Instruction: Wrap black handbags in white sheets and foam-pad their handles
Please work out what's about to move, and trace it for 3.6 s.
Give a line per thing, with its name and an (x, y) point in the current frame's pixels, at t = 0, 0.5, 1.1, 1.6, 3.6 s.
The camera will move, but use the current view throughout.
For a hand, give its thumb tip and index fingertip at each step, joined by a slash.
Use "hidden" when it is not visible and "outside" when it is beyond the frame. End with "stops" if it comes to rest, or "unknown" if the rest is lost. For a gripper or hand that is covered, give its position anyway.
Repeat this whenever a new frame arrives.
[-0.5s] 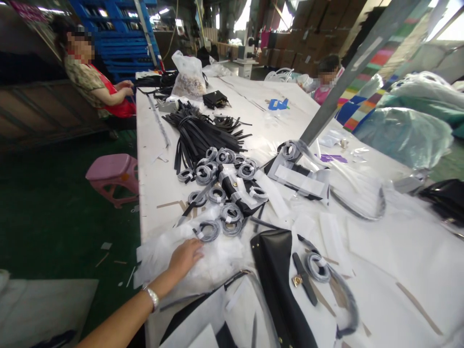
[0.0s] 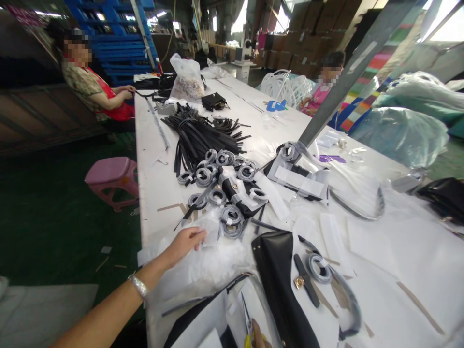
translucent plastic sleeve: (208, 232) (219, 270) (217, 264) (239, 264) outside
left hand: (208, 233)/(206, 241) (225, 264)/(226, 267) (177, 241)/(177, 230) (234, 272)/(235, 257) (243, 346)/(240, 322)

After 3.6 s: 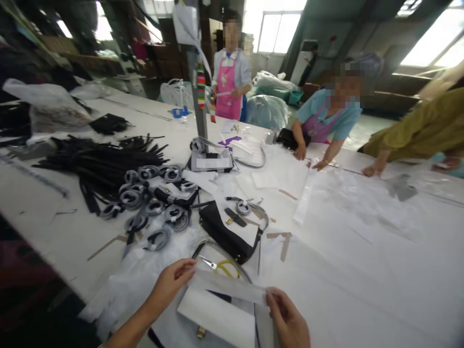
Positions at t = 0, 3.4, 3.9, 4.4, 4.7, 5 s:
black handbag wrapped in white sheet: (207, 324) (207, 324) (207, 324) (207, 324) (194, 337) (181, 323)
white rectangular foam pad: (216, 315) hidden hidden (212, 305) (223, 299) (229, 295)
translucent plastic sleeve: (229, 285) (256, 131) (191, 164) hidden hidden hidden
left hand: (195, 270)/(196, 265) (260, 132)/(258, 135) (190, 167)/(187, 173) (184, 243)/(187, 232) (195, 244)/(197, 236) outside/(269, 347)

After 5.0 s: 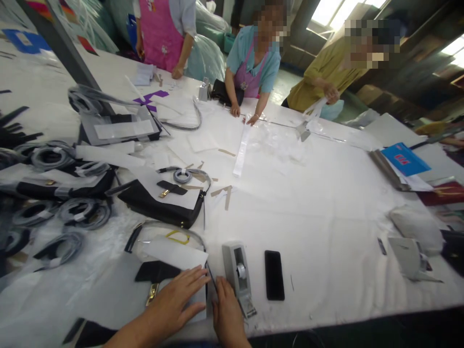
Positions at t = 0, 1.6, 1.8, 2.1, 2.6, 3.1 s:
black handbag wrapped in white sheet: (145, 300) hidden (146, 286) stops
white rectangular foam pad: (178, 259) (163, 262) stops
translucent plastic sleeve: hidden hidden hidden hidden (171, 243) (216, 287)
right hand: (220, 301)/(216, 279) (157, 235)/(150, 237) (100, 261)/(81, 261) (85, 278)/(79, 279) (162, 241)/(172, 239) (223, 302)/(223, 282)

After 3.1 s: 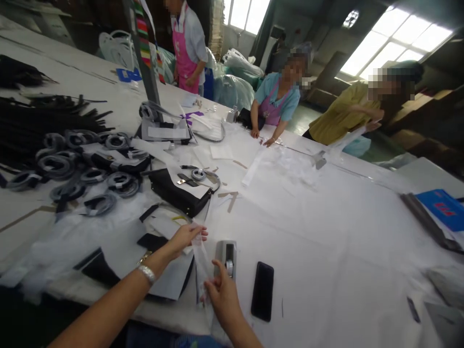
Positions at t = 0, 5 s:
yellow-handled scissors: (177, 219) (206, 322)
translucent plastic sleeve: (202, 266) (162, 296)
left hand: (204, 225)/(205, 229) (155, 312)/(154, 314)
right hand: (206, 280)/(210, 266) (194, 331)/(203, 315)

